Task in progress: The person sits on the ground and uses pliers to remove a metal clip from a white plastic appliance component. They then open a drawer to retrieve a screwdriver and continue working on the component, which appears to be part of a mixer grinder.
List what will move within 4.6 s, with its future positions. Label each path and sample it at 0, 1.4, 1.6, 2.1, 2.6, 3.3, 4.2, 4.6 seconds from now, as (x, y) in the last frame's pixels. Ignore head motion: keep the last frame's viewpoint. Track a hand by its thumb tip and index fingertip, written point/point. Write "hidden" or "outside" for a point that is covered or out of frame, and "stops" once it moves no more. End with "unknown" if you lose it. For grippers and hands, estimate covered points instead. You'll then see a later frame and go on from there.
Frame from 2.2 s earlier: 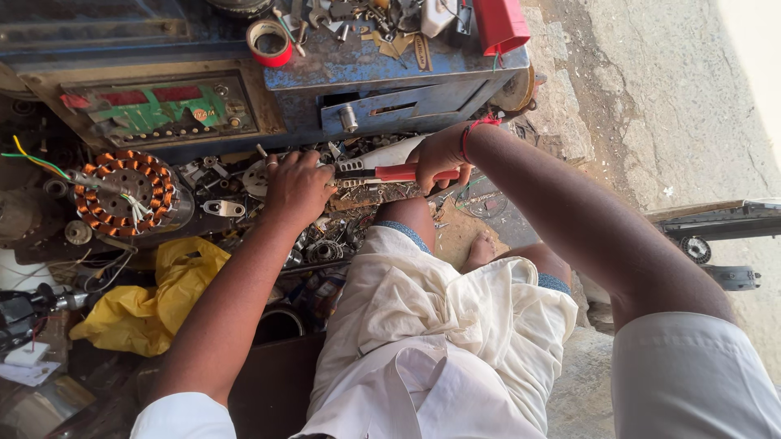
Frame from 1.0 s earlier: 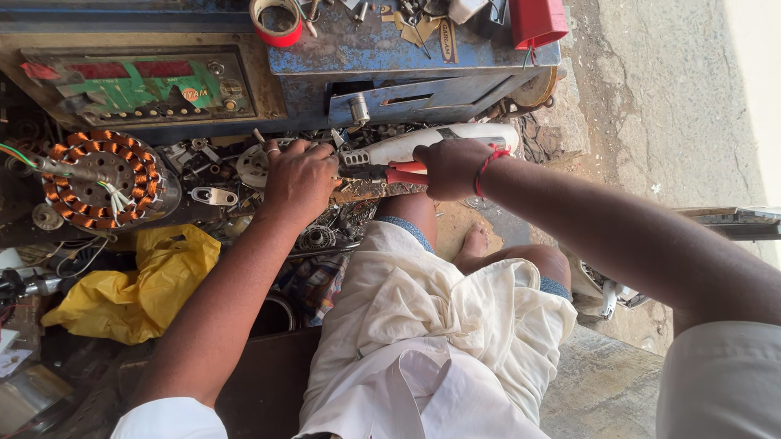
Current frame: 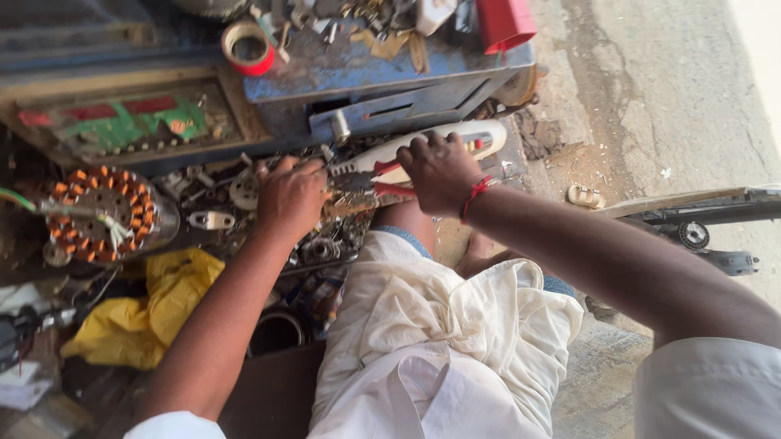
red-handled pliers: (388, 179) (394, 189) (393, 187) (423, 216) (386, 243) (382, 235) (389, 198) (389, 195)
left hand: (327, 195)/(323, 184) (327, 197)/(322, 181) (328, 197)/(322, 181) (329, 199)/(327, 169) (384, 259)/(394, 255) (388, 253)/(392, 256) (397, 213)/(405, 213) (397, 209)/(414, 208)
right hand: (423, 183)/(410, 157) (420, 197)/(398, 164) (424, 190)/(406, 157) (446, 231)/(446, 223) (410, 266)/(403, 262) (406, 242)/(405, 239) (415, 196)/(410, 185) (413, 190)/(410, 183)

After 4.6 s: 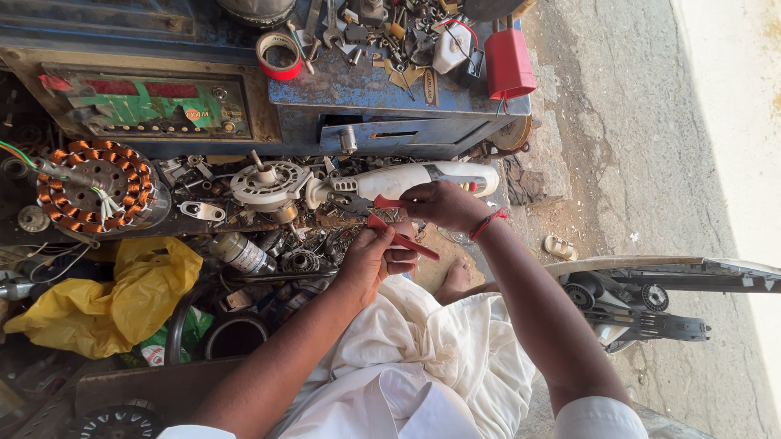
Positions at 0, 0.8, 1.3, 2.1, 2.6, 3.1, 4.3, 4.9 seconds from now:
red-handled pliers: (382, 213) (381, 214) (382, 215) (383, 216) (380, 216) (381, 213) (399, 220) (394, 237)
left hand: (388, 227)/(403, 229) (390, 226)/(404, 231) (389, 223)/(402, 225) (374, 234)/(365, 232) (324, 212)/(317, 176) (327, 204)/(319, 179) (327, 204)/(319, 183) (355, 241)/(344, 224)
right hand: (405, 211)/(403, 205) (396, 264)/(394, 197) (399, 260)/(388, 205) (405, 236)/(393, 205) (410, 237)/(394, 208) (408, 231)/(392, 202) (423, 237)/(407, 206) (399, 262)/(394, 250)

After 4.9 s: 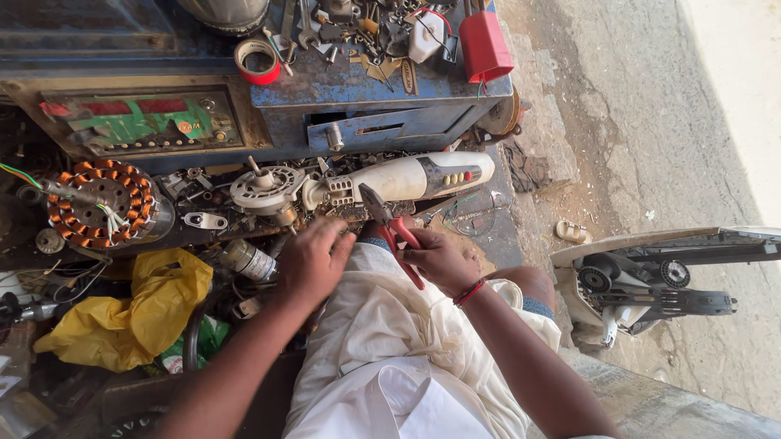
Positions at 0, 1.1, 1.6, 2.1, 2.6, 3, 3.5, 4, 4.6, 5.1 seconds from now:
red-handled pliers: (393, 230) (380, 234) (380, 222) (378, 217) (378, 214) (377, 212) (380, 211) (378, 209) (377, 206) (378, 202)
left hand: (352, 236)/(341, 220) (373, 226)/(381, 237) (372, 214)/(381, 218) (370, 210)/(383, 209) (369, 208)/(382, 206) (370, 201)/(383, 207) (368, 199)/(381, 204) (366, 198)/(379, 201) (366, 192)/(379, 198) (366, 190)/(381, 195)
right hand: (399, 254)/(395, 243) (394, 268)/(405, 263) (394, 255)/(410, 250) (395, 251)/(409, 244) (393, 247)/(406, 240) (397, 241)/(409, 232) (399, 242)/(414, 222) (392, 239)/(402, 224) (390, 227)/(406, 223) (405, 226)/(399, 199)

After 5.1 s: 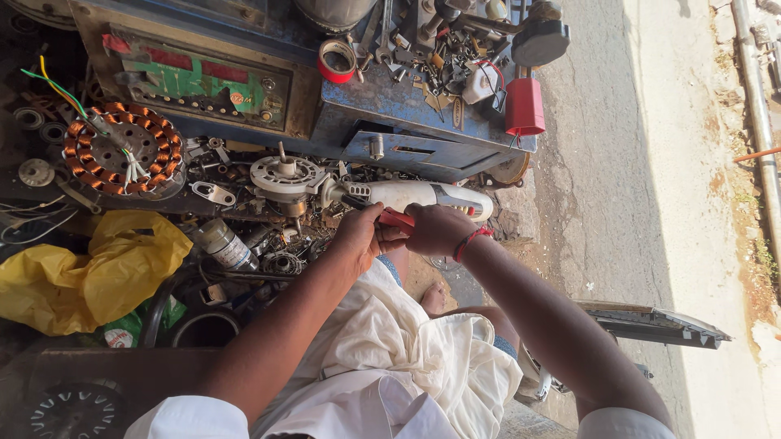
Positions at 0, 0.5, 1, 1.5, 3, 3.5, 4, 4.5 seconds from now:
red-handled pliers: (390, 217) (394, 214) (393, 212) (392, 202) (447, 276) (446, 283) stops
left hand: (380, 203)/(393, 211) (334, 216)/(332, 178) (331, 199)/(331, 194) (331, 201)/(333, 192) (342, 204)/(339, 194) stops
right hand: (414, 245)/(411, 219) (414, 237)/(407, 214) (421, 233)/(410, 208) (421, 218)/(410, 184) (445, 310)/(438, 297) stops

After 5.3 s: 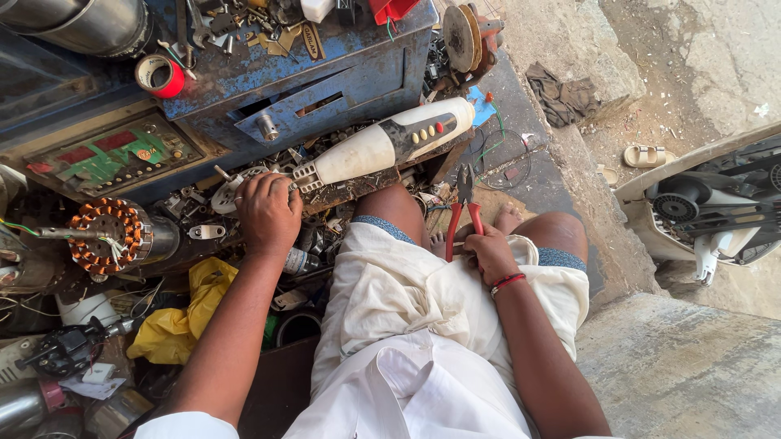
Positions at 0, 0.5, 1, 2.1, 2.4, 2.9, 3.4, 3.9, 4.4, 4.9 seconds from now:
red-handled pliers: (465, 210) (466, 210) (466, 209) (467, 210) (466, 209) (467, 208) (480, 205) (497, 205) stops
left hand: (295, 191)/(287, 182) (298, 191)/(290, 182) (298, 192)/(289, 181) (292, 192)/(289, 182) (292, 191)/(286, 187) (279, 201)/(276, 187) (278, 255)/(272, 246) (291, 246)/(295, 239) (291, 248)/(294, 242) (289, 200)/(298, 196)
right hand: (466, 244)/(460, 235) (467, 242)/(460, 234) (466, 243)/(460, 234) (467, 244)/(462, 235) (466, 243)/(463, 234) (466, 243)/(462, 234) (478, 236)/(474, 225) (490, 233)/(487, 216) stops

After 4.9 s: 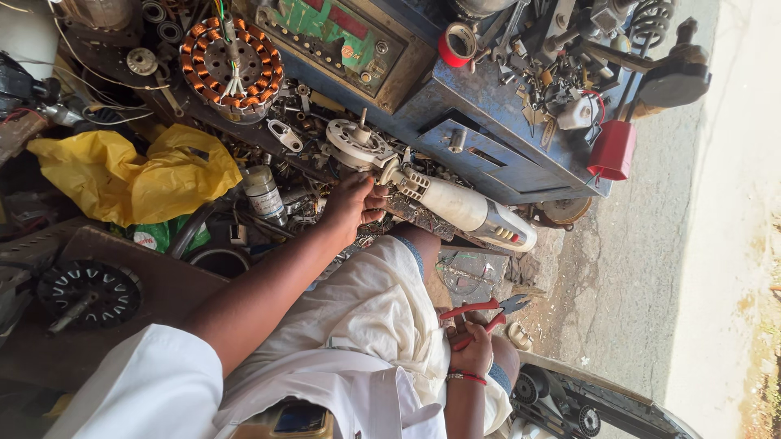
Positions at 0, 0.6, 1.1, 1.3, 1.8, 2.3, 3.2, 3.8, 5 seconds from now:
left hand: (371, 178)/(375, 180) (374, 174)/(379, 178) (397, 197)/(397, 200) (398, 186)/(395, 192) (394, 184)/(389, 189) (397, 187)/(406, 169) (400, 187)/(402, 174) (399, 202)/(408, 170) (342, 225)/(335, 206)

